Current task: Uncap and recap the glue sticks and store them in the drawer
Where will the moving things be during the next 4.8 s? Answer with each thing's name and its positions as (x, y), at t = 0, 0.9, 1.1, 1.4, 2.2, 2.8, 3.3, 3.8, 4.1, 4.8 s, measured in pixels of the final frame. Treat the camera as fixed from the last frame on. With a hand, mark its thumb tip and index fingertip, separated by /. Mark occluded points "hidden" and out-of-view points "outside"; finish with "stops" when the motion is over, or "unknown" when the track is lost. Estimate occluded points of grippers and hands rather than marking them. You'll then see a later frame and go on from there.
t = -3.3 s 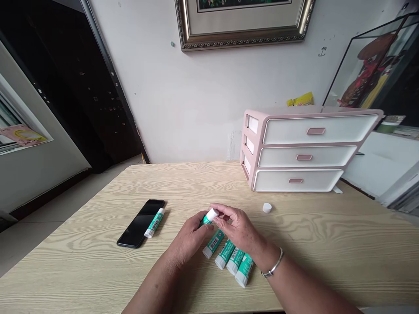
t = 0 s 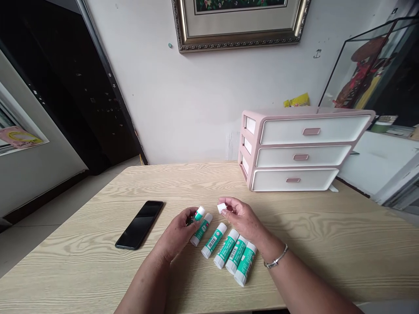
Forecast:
green and white glue stick: (197, 216) (205, 219) (205, 219) (205, 218) (205, 220) (193, 226) (189, 222) (193, 219) (200, 222) (198, 229)
small white glue cap: (222, 208) (218, 210) (217, 211) (218, 211) (212, 216) (201, 214) (193, 213) (199, 214) (203, 217) (204, 218)
left hand: (204, 218)/(203, 211) (209, 226)/(212, 216) (209, 227)/(212, 217) (209, 224)/(211, 215) (213, 224)/(215, 215) (197, 210)/(196, 227) (192, 209)/(191, 224) (200, 215)/(193, 224) (199, 215)/(196, 226) (191, 216)/(191, 227)
right hand: (222, 210)/(217, 201) (219, 213)/(214, 203) (219, 213)/(214, 204) (219, 214)/(213, 203) (216, 221)/(207, 205) (221, 211)/(218, 202) (228, 204)/(224, 199) (230, 203)/(225, 200) (234, 200)/(230, 198) (263, 193)/(261, 191)

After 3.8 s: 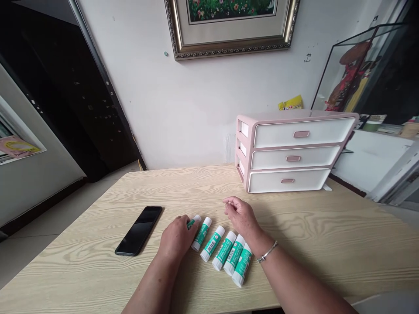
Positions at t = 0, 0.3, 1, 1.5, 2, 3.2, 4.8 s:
green and white glue stick: (192, 223) (198, 225) (196, 233) stops
green and white glue stick: (234, 255) (234, 255) (234, 255) (234, 255) (234, 255) (234, 255) (272, 170)
green and white glue stick: (243, 264) (243, 264) (243, 264) (243, 264) (243, 264) (243, 264) (279, 173)
white drawer with pink handle: (288, 181) (288, 181) (288, 181) (286, 182) (286, 182) (299, 196) (299, 196)
left hand: (198, 219)/(191, 228) (197, 219)/(194, 230) (190, 219)/(190, 231) (192, 222)/(190, 234) (192, 221)/(190, 232) (193, 224)/(191, 232) (193, 225)/(192, 233)
right hand: (227, 205)/(222, 203) (231, 203)/(227, 201) (259, 194)/(258, 193) (286, 180)/(286, 185) (286, 178)/(281, 181) (272, 226)/(270, 216) (282, 173)/(283, 167)

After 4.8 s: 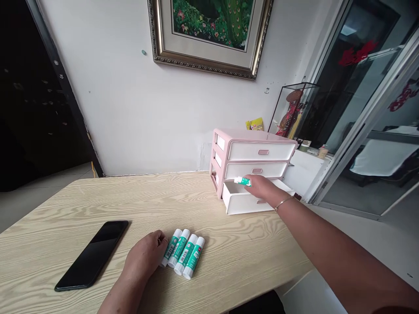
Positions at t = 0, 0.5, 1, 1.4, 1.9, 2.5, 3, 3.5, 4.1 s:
green and white glue stick: (186, 254) (186, 254) (186, 254) (185, 259) (214, 207) (244, 186) hidden hidden hidden
green and white glue stick: (194, 257) (194, 257) (194, 257) (193, 263) (224, 209) (249, 184) (243, 185) hidden hidden

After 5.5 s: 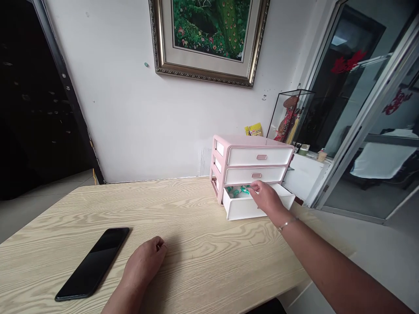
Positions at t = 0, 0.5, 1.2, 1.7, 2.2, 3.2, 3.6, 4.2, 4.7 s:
white drawer with pink handle: (261, 206) (261, 207) (251, 196) (250, 194) stops
right hand: (251, 192)/(251, 187) (250, 213)/(268, 206) (237, 195)/(254, 190) unknown

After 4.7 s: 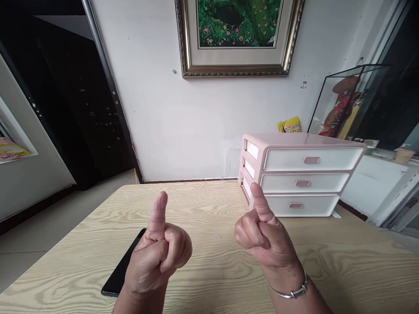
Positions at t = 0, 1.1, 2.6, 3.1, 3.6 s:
white drawer with pink handle: (297, 206) (297, 206) (293, 206) (290, 206) (307, 223)
left hand: (175, 245)/(162, 194) (178, 234)/(166, 186) (205, 236)/(208, 240) (203, 234)/(206, 237) (203, 234)/(205, 237)
right hand: (250, 223)/(252, 187) (250, 215)/(251, 176) (287, 201)/(286, 208) (289, 201)/(285, 203) (304, 219)/(306, 225)

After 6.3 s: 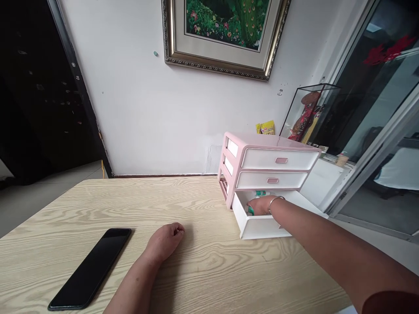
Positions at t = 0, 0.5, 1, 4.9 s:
left hand: (180, 232)/(183, 235) (181, 232)/(184, 235) (179, 223)/(181, 227) (190, 269)/(192, 255)
right hand: (250, 212)/(253, 210) (262, 206)/(257, 200) unknown

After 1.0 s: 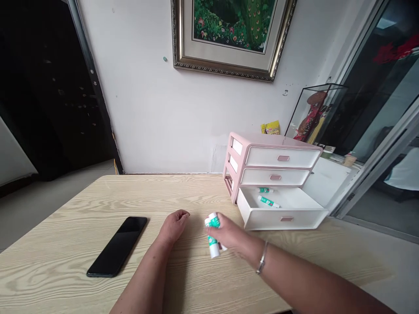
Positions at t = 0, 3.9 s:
left hand: (188, 214)/(190, 218) (199, 252)/(200, 241)

